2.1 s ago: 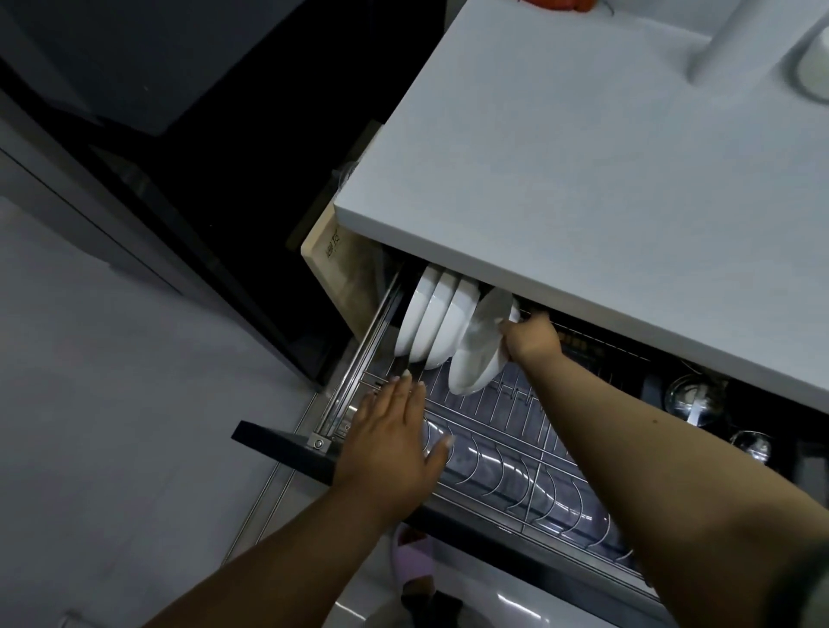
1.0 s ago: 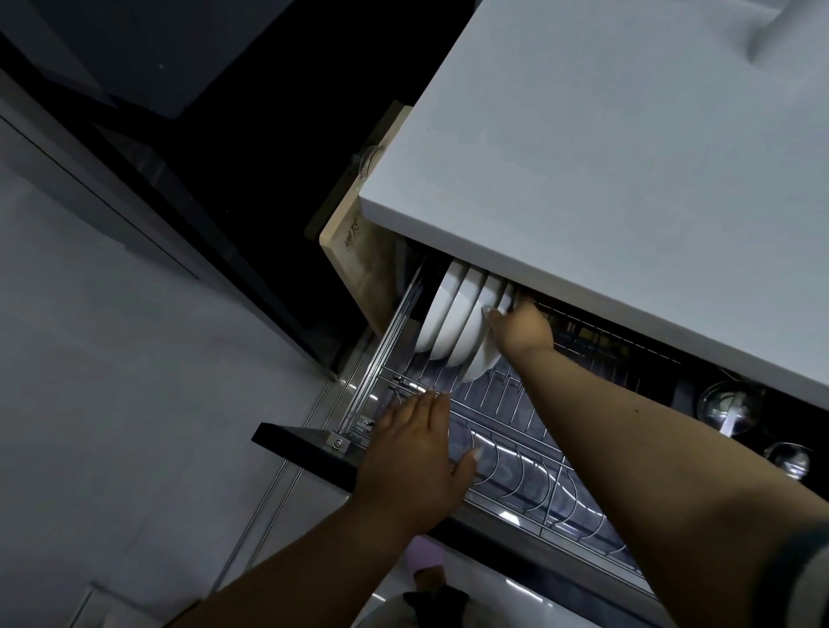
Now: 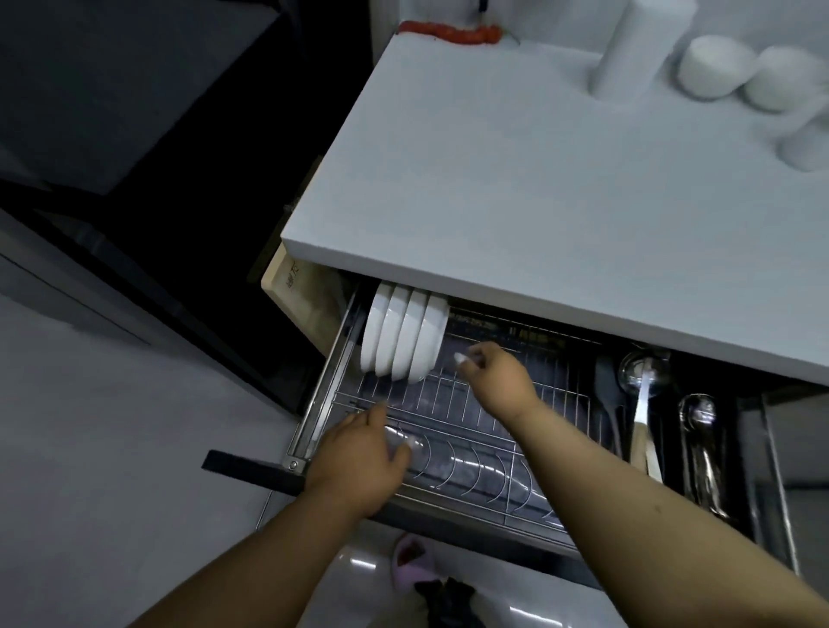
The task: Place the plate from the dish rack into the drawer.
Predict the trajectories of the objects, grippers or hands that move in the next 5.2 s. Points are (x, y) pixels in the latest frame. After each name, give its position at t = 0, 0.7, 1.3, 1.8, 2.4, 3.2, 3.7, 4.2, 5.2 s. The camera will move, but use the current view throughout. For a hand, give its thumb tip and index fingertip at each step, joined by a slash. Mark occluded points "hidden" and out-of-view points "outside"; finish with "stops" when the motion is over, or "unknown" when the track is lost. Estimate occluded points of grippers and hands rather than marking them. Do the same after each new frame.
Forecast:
left hand: (409, 435)/(385, 394) (692, 470)/(668, 447) outside outside outside outside outside outside outside
right hand: (457, 354)/(469, 350) outside outside outside outside outside outside unknown

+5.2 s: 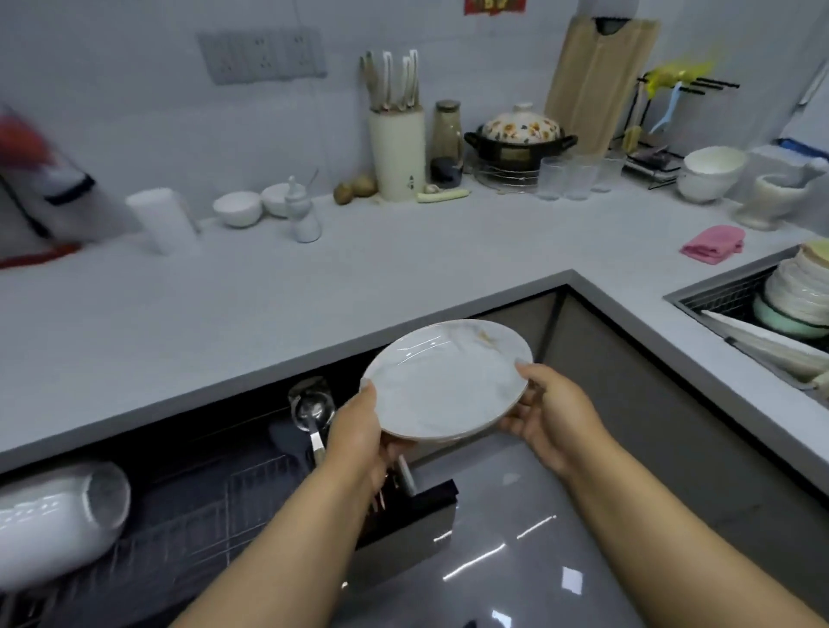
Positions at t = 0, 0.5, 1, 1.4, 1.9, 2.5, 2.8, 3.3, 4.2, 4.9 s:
white plate: (447, 379) (195, 479) (74, 540) (81, 518) (82, 506) (68, 519) (68, 518) (64, 517) (26, 509) hidden
left hand: (371, 378)/(397, 386) (105, 523)/(113, 525) outside outside outside outside outside outside (162, 514)/(169, 500) (482, 422)/(477, 406)
right hand: (513, 369)/(494, 370) (245, 440)/(240, 448) (111, 503)/(119, 504) (100, 490)/(126, 478) (87, 478)/(136, 458) (65, 482)/(106, 479) (63, 484)/(105, 478) (61, 481)/(109, 477) (202, 457)/(227, 430) (560, 413)/(580, 401)

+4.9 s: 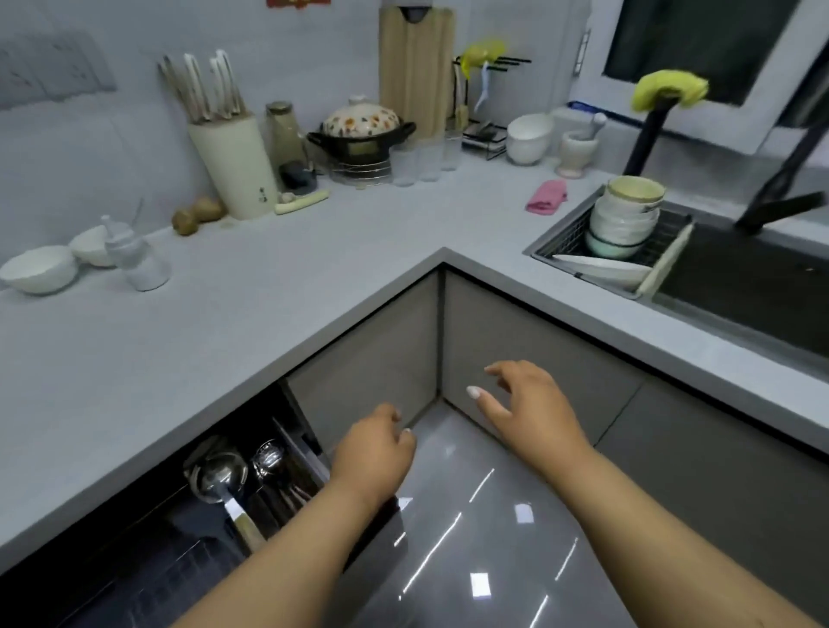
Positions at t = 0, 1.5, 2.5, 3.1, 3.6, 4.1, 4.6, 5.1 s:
white plate: (602, 265) (606, 241) (619, 205) (617, 263) (479, 308) (186, 472) outside outside
left hand: (404, 421)/(396, 406) (587, 268)/(565, 251) (570, 212)/(575, 227) (569, 272)/(567, 271) (408, 318)/(433, 315) (131, 528)/(155, 522) outside outside
right hand: (471, 387)/(485, 369) (600, 273)/(602, 280) (628, 217)/(636, 232) (667, 256)/(664, 253) (541, 280)/(531, 287) (251, 412)/(245, 417) outside outside

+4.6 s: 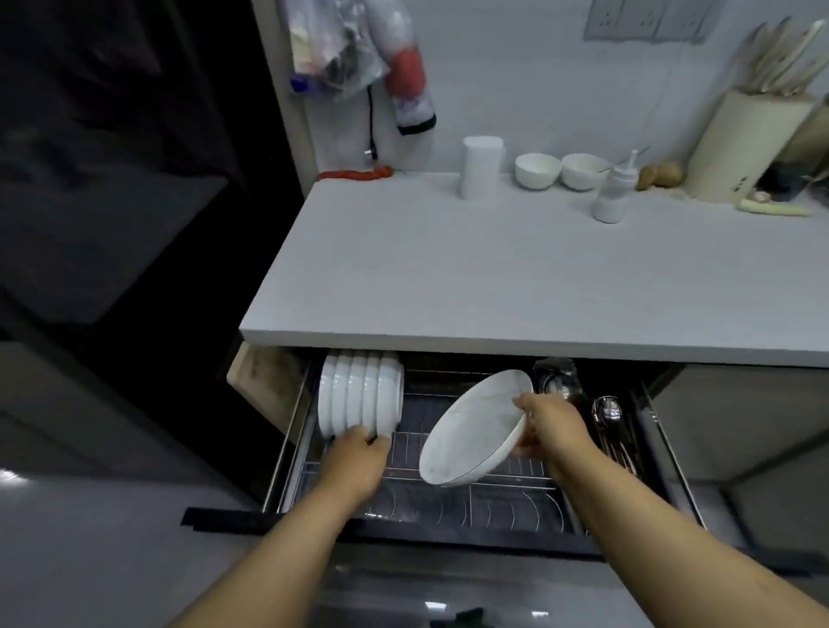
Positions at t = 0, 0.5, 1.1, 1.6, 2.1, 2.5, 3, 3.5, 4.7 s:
white plate: (475, 427) (428, 424) (413, 399) (407, 404) (403, 406) (402, 406) (400, 397) (400, 397) hidden
left hand: (386, 431)/(384, 449) (358, 453)/(329, 429) (360, 454)/(328, 428) (362, 461)/(330, 433) (361, 463)/(330, 433) (360, 465)/(330, 434) (365, 463)/(352, 451) (494, 432)/(489, 414) outside
right hand: (514, 403)/(509, 410) (438, 400)/(450, 397) (412, 372)/(426, 375) (398, 372)/(412, 382) (386, 372)/(403, 384) (388, 369)/(410, 374) (411, 414)/(416, 421) (566, 411)/(568, 411) outside

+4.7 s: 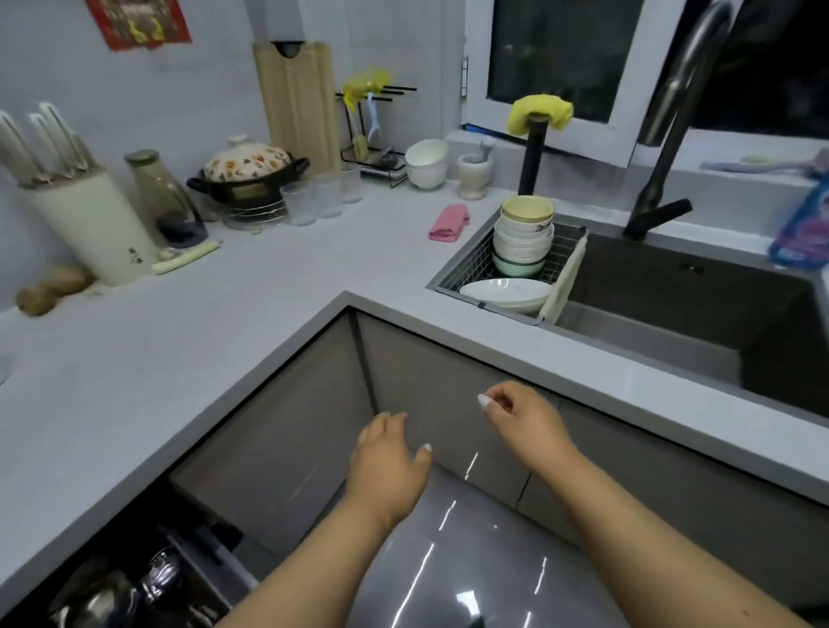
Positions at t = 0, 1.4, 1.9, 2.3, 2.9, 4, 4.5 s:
white plate: (506, 291) (500, 270) (492, 253) (487, 247) (476, 302) outside outside
left hand: (425, 439)/(403, 411) (484, 296)/(474, 279) (477, 291)/(466, 271) (463, 242)/(472, 258) (427, 315)/(429, 307) outside outside
right hand: (480, 397)/(483, 406) (513, 305)/(514, 311) (504, 257)/(515, 272) (498, 240)/(507, 257) (536, 288)/(545, 275) (99, 589)/(75, 604) outside

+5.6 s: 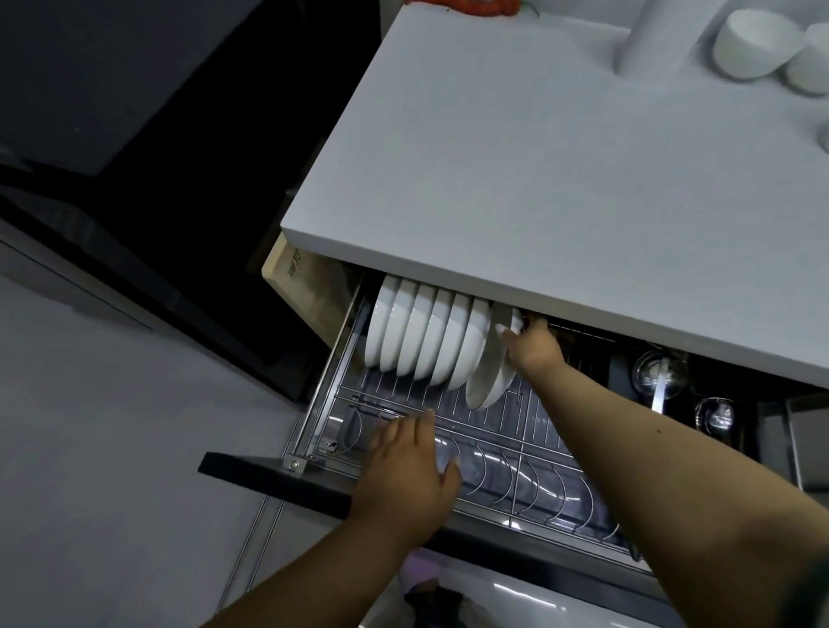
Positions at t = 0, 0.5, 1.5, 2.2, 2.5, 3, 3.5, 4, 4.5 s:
left hand: (455, 449)/(431, 397) (453, 461)/(430, 420) (458, 450)/(441, 417) outside outside outside outside outside outside
right hand: (499, 326)/(525, 324) (480, 318)/(501, 317) (537, 388)/(548, 374) outside outside outside outside outside outside

